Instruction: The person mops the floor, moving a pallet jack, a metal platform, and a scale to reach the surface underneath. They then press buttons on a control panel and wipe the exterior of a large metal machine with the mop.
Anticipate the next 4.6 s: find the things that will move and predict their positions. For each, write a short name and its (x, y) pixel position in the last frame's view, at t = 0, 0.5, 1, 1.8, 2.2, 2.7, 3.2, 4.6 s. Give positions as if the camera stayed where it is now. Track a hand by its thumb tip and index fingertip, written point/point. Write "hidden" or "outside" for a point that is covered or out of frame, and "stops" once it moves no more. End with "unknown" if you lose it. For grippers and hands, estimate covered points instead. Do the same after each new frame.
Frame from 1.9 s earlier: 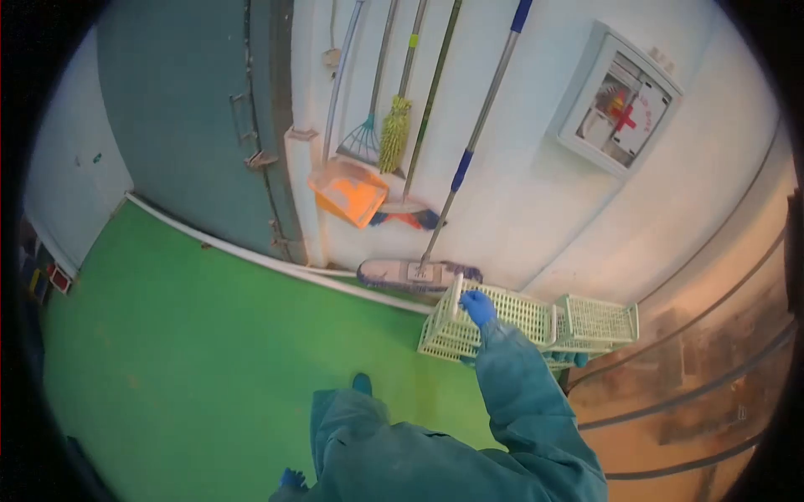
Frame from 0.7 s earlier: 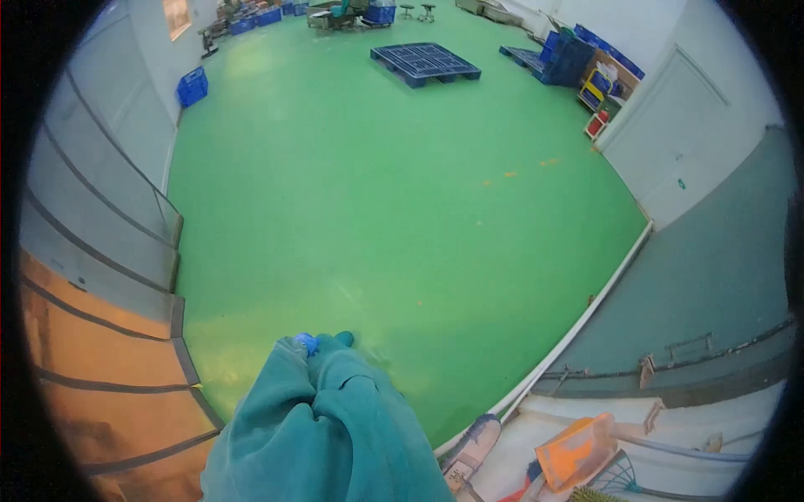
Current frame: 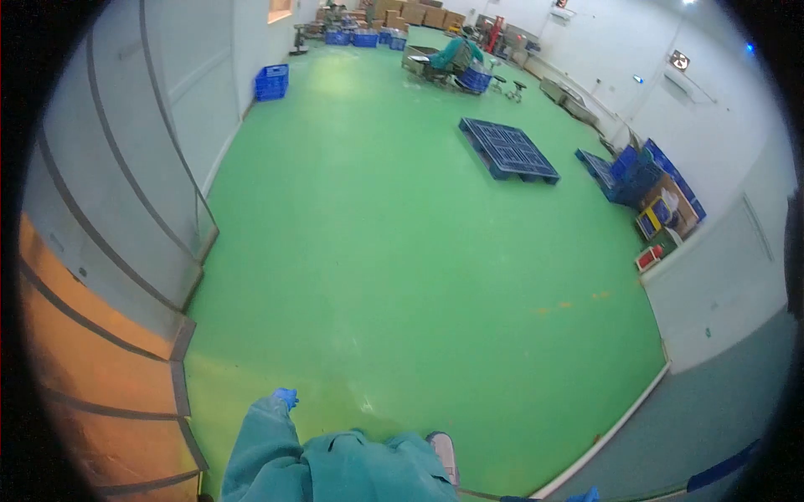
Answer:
flat dust mop with blue-grip handle: (518, 498) (476, 255) (458, 159) (442, 95) (414, 63) (401, 47) (387, 40) (342, 15)
left hand: (294, 391)/(296, 397) (280, 320)/(287, 325) unknown
right hand: (599, 486)/(590, 492) (544, 226)/(546, 234) unknown

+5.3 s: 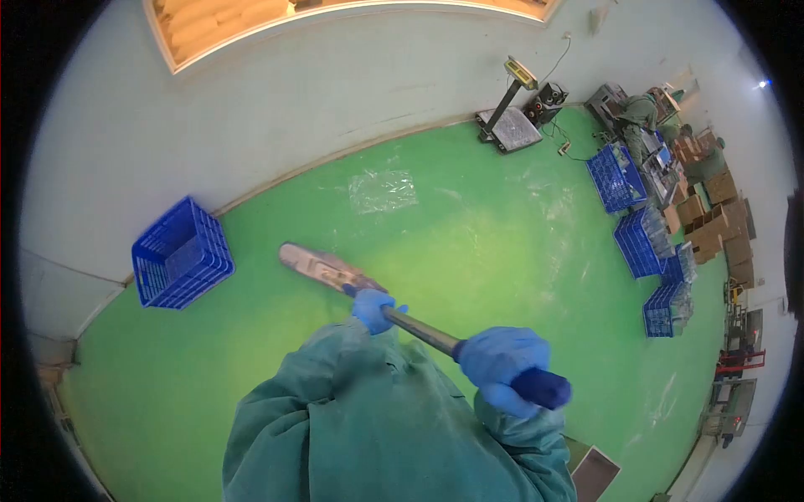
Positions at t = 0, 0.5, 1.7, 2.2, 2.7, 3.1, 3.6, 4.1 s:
flat dust mop with blue-grip handle: (353, 290) (358, 190) (623, 285) (638, 270) (629, 188) (594, 133) (583, 146) (631, 203)
clear plastic bag: (383, 191) (383, 191) (383, 191) (383, 191) (383, 191) (383, 191) (383, 191) (630, 181)
left hand: (402, 308)/(387, 314) (380, 229)/(372, 226) (543, 275)/(537, 271) (435, 190)/(428, 196) (525, 154)/(516, 154) (610, 177)/(609, 171) (575, 182)/(572, 181) (626, 243)/(628, 244)
right hand: (474, 390)/(493, 386) (448, 211)/(450, 214) (607, 295)/(607, 298) (640, 275)/(638, 276) (691, 182)/(692, 185) (689, 143)/(687, 147) (644, 168)/(645, 170) (688, 241)/(687, 243)

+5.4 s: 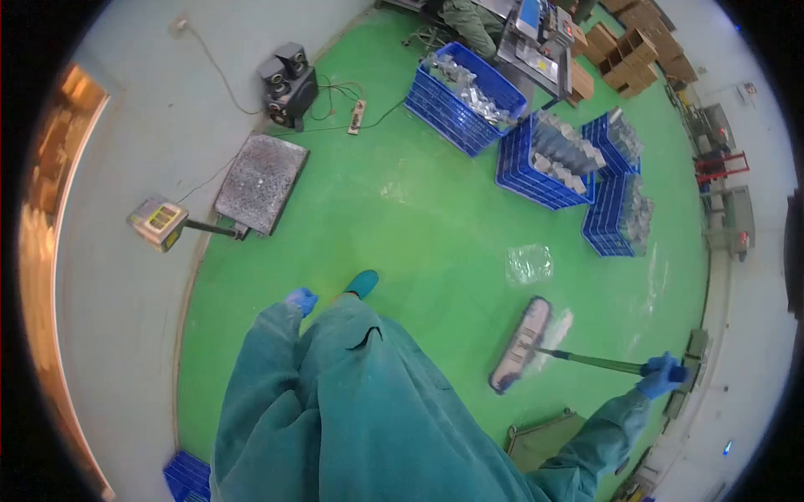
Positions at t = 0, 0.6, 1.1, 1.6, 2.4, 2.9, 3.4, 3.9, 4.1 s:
flat dust mop with blue-grip handle: (560, 355) (389, 220) (420, 190) (559, 198) (634, 285) (673, 290) (678, 314) (698, 348) (680, 361)
left hand: (318, 298)/(312, 299) (439, 278)/(437, 256) (430, 226)/(437, 223) (537, 231)/(541, 231) (614, 301)/(603, 305) (582, 193)/(576, 188) (597, 247)/(591, 245) (644, 314)/(644, 314) (655, 352)/(659, 362)
right hand: (666, 354)/(662, 364) (619, 313)/(612, 332) (540, 245)/(542, 257) (623, 266)/(622, 273) (629, 291)/(634, 291) (660, 291)/(661, 294) (675, 315)/(676, 315) (701, 393)/(696, 390) (705, 415)/(702, 410)

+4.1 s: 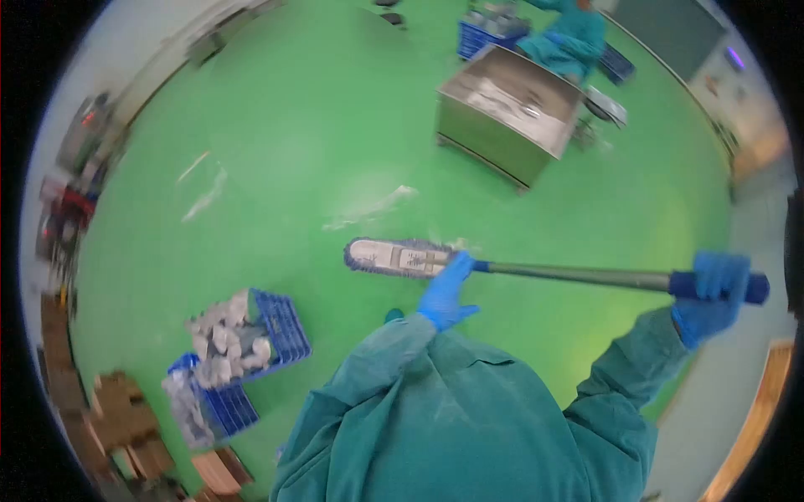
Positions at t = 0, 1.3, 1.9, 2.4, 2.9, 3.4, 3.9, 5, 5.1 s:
flat dust mop with blue-grip handle: (479, 266) (533, 262) (364, 140) (288, 95) (293, 81) (257, 84) (260, 199) (255, 102) (256, 94)
clear plastic bag: (290, 153) (290, 153) (290, 153) (290, 153) (290, 153) (290, 153) (290, 153) (290, 153) (228, 98)
left hand: (477, 305)/(472, 261) (559, 337)/(553, 332) (416, 186)/(414, 180) (282, 262)/(279, 273) (317, 223)/(322, 233) (313, 123)/(295, 133) (289, 188)/(289, 195) (285, 83)/(282, 85) (287, 78)/(283, 83)
right hand: (742, 267)/(729, 292) (603, 340)/(599, 344) (452, 155)/(449, 165) (340, 68)/(336, 74) (327, 23)/(330, 26) outside (232, 52)/(234, 53) (256, 22)/(263, 24) (259, 28)/(264, 28)

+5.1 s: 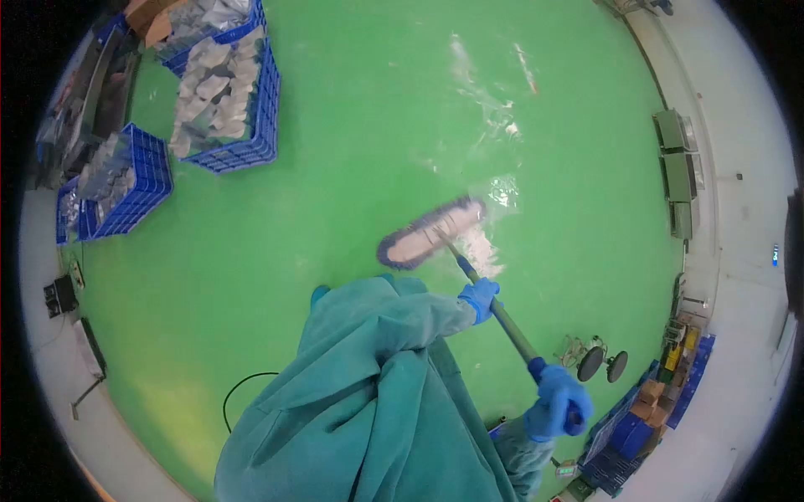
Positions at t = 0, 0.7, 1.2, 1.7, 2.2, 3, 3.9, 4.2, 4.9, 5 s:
flat dust mop with blue-grip handle: (465, 265) (450, 126) outside (348, 3) (511, 51) (621, 162) outside outside outside outside
clear plastic bag: (498, 196) (578, 261) stops
left hand: (496, 306)/(494, 294) (262, 149)/(255, 150) (351, 89)/(354, 77) (368, 64)/(370, 49) (524, 114)/(531, 109) (518, 151)/(513, 150) (530, 9)/(539, 8) outside (482, 12)/(485, 11) (511, 24)/(514, 23)
right hand: (560, 401)/(552, 405) (539, 111)/(542, 121) unknown

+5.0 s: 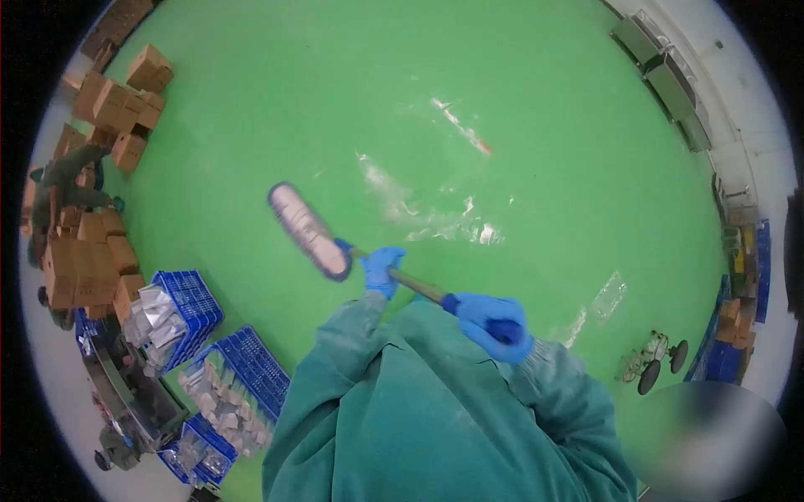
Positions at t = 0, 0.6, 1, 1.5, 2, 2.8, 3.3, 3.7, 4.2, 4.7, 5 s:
flat dust mop with blue-grip handle: (345, 247) (581, 301) (610, 300) (595, 220) outside (410, 14) (552, 83) (640, 232) (686, 310) (641, 210) (671, 122)
left hand: (399, 261)/(402, 256) (558, 354)/(566, 340) (501, 274)/(498, 263) (360, 115)/(353, 120) (558, 79)/(561, 65) (399, 67)/(401, 65) (536, 147)/(542, 144) (601, 254)/(598, 257) (516, 119)/(509, 118) (480, 95)/(473, 100) (475, 43)/(466, 52)
right hand: (470, 323)/(471, 329) (589, 390)/(595, 395) (607, 302)/(608, 306) (672, 168)/(677, 173) unknown

